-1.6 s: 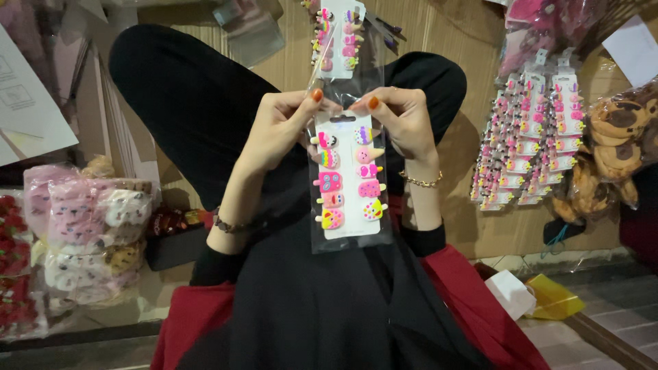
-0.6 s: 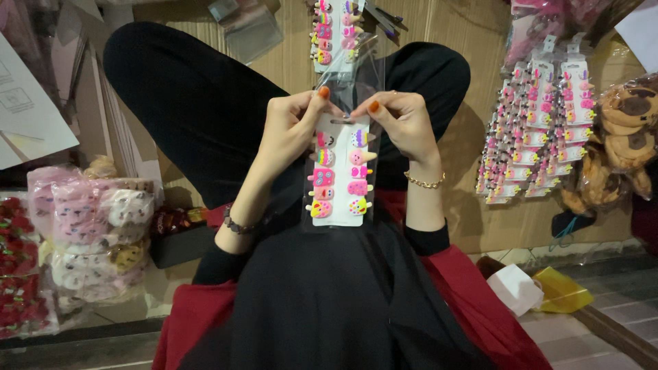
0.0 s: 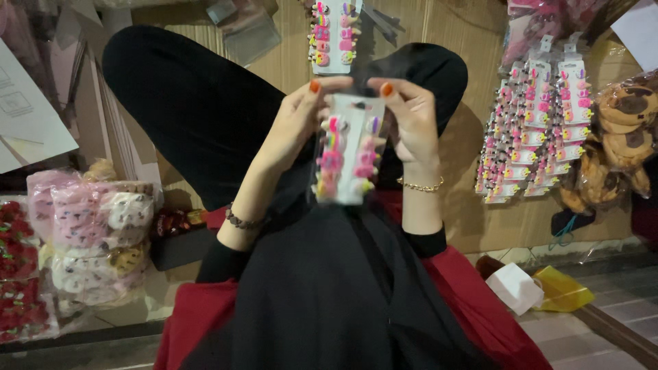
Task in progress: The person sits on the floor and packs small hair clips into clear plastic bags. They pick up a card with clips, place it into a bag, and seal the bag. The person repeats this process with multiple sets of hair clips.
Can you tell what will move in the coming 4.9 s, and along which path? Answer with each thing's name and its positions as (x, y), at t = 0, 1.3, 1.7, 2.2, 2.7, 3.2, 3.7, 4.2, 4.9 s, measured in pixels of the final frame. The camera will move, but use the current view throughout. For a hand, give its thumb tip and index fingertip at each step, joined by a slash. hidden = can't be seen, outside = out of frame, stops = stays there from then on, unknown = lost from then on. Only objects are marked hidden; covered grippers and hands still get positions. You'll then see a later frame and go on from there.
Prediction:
hair clip card in clear bag: (349, 149) (397, 108) (412, 105) (402, 101) (394, 112) (386, 115) (390, 97) (379, 99) (375, 100)
left hand: (321, 79)/(351, 84) (392, 103)/(382, 102) (410, 104)/(391, 106) (383, 102)/(375, 108) (382, 111)/(365, 122) (376, 113)/(360, 123) (371, 98)/(357, 95) (357, 94)/(346, 92) (349, 101)/(337, 102)
right hand: (384, 85)/(373, 80) (410, 106)/(406, 107) (420, 110)/(420, 107) (412, 107)/(414, 105) (408, 111)/(407, 117) (396, 115)/(397, 118) (397, 105)/(398, 103) (387, 103)/(391, 99) (379, 108)/(382, 105)

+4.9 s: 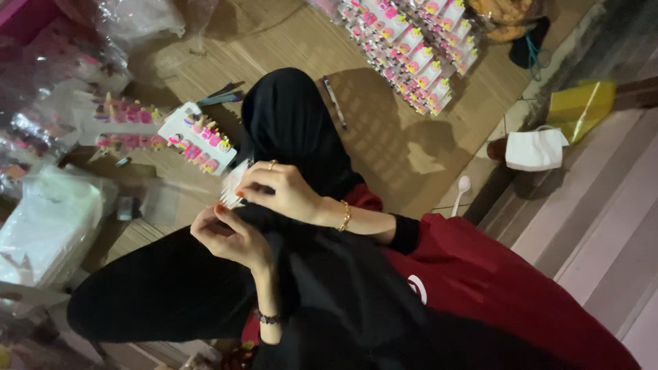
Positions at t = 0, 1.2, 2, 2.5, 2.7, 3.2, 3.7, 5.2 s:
hair clip card in clear bag: (232, 187) (165, 225) (171, 250) (201, 298) (188, 328) (189, 340) (146, 365) outside
left hand: (217, 207)/(214, 213) (170, 266)/(179, 242) (130, 353)/(173, 281) (145, 296)/(137, 292) (128, 336)/(117, 325) (121, 360)/(126, 335) outside outside
right hand: (240, 190)/(238, 188) (118, 187)/(113, 183) (114, 212)/(111, 211) (131, 294)/(128, 286) (120, 335)/(118, 326) (92, 362)/(103, 364) (102, 357)/(108, 356) outside

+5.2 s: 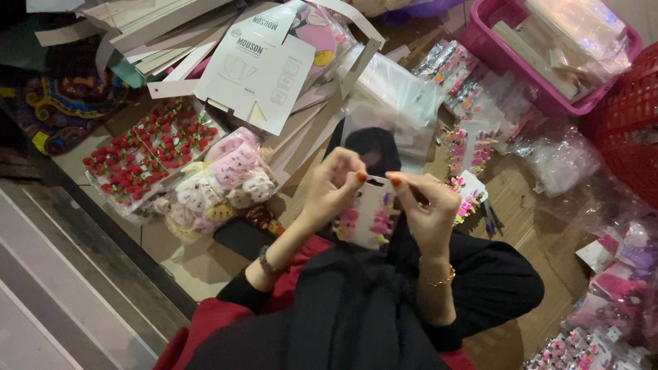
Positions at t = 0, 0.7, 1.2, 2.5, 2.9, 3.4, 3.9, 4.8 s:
hair clip card in clear bag: (368, 213) (364, 209) (356, 213) (358, 225) (350, 229) (376, 191) (397, 160) (425, 191)
left hand: (368, 170)/(361, 170) (383, 192)/(379, 179) (376, 196)/(373, 155) (346, 150)/(371, 162) (346, 158)/(363, 174) (360, 133)/(367, 166) (369, 120)/(388, 143) (419, 175)/(425, 161)
right hand: (391, 175)/(389, 175) (379, 173)/(382, 167) (374, 177)/(375, 177) (392, 172)/(390, 173) (384, 180)/(381, 179) (406, 160)/(397, 162) (462, 126)/(449, 123) (451, 189)/(452, 187)

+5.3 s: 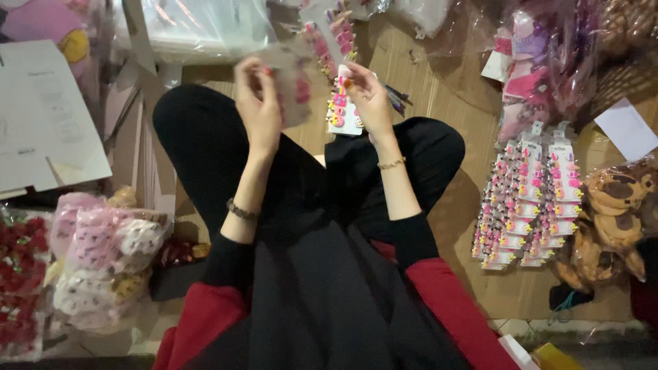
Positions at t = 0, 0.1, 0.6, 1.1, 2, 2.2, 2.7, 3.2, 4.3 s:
hair clip card in clear bag: (287, 84) (276, 64) (321, 26) (336, 7) (338, 3) (341, 14) (333, 42) stops
white card of pink hair clips: (345, 105) (349, 97) (354, 93) (352, 102) (354, 91) (354, 92) (354, 93) (354, 97) (367, 143)
clear plastic bag: hidden hidden hidden hidden hidden hidden hidden (259, 32) (297, 90)
left hand: (265, 73)/(264, 62) (249, 51)/(249, 46) (320, 28)/(285, 21) (338, 26)/(325, 25) (333, 16)/outside (327, 19)/outside (225, 19)/(199, 4) outside (310, 98)/(329, 89)
right hand: (345, 82)/(346, 64) (354, 86)/(364, 74) (354, 109)/(381, 83) (356, 119)/(371, 104) (338, 94)/(380, 81) (342, 99)/(370, 77) (345, 95)/(374, 76) (345, 99)/(364, 81) (391, 105)/(395, 83)

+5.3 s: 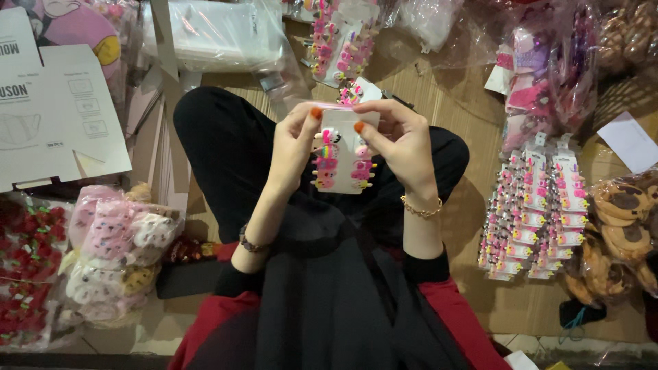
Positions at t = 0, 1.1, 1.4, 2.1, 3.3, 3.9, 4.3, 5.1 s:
white card of pink hair clips: (344, 152) (334, 143) (337, 149) (335, 110) (339, 90) (341, 81) (363, 113) (364, 194)
clear plastic bag: (327, 109) (320, 116) (319, 119) (328, 108) (333, 90) (333, 81) (354, 111) (357, 179)
left hand: (321, 107)/(336, 109) (327, 122)/(329, 129) (328, 121)/(331, 124) (320, 106)/(324, 107) (324, 89)/(326, 91) (328, 80)/(330, 81) (361, 110)/(362, 108) (343, 199)/(378, 164)
right hand: (352, 125)/(356, 108) (335, 122)/(336, 115) (332, 122)/(335, 111) (404, 82)/(406, 72) (412, 54)/(420, 53) (412, 36)/(407, 32) (363, 116)/(370, 92) (381, 184)/(381, 186)

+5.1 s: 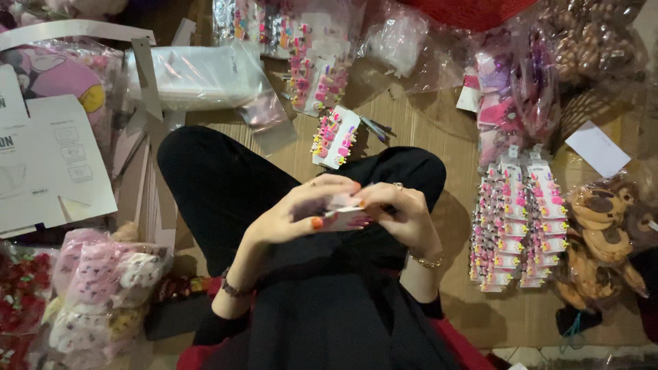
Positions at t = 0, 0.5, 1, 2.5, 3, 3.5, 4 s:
white card of pink hair clips: (342, 217) (353, 187) (396, 166) (386, 201) (374, 201) (361, 203) (356, 207)
clear plastic bag: (334, 202) (304, 174) (276, 180) (293, 222) (303, 219) stops
left hand: (321, 223)/(354, 187) (281, 177)/(303, 160) (283, 162)/(279, 147) (325, 225)/(334, 206) (328, 234)/(340, 202) (327, 226)/(338, 201) (331, 224)/(336, 205)
right hand: (359, 206)/(358, 208) (375, 190)/(379, 190) (418, 178)/(439, 151) (420, 180)/(411, 180) (403, 183)/(390, 186) (391, 182)/(372, 180) (383, 191)/(366, 189)

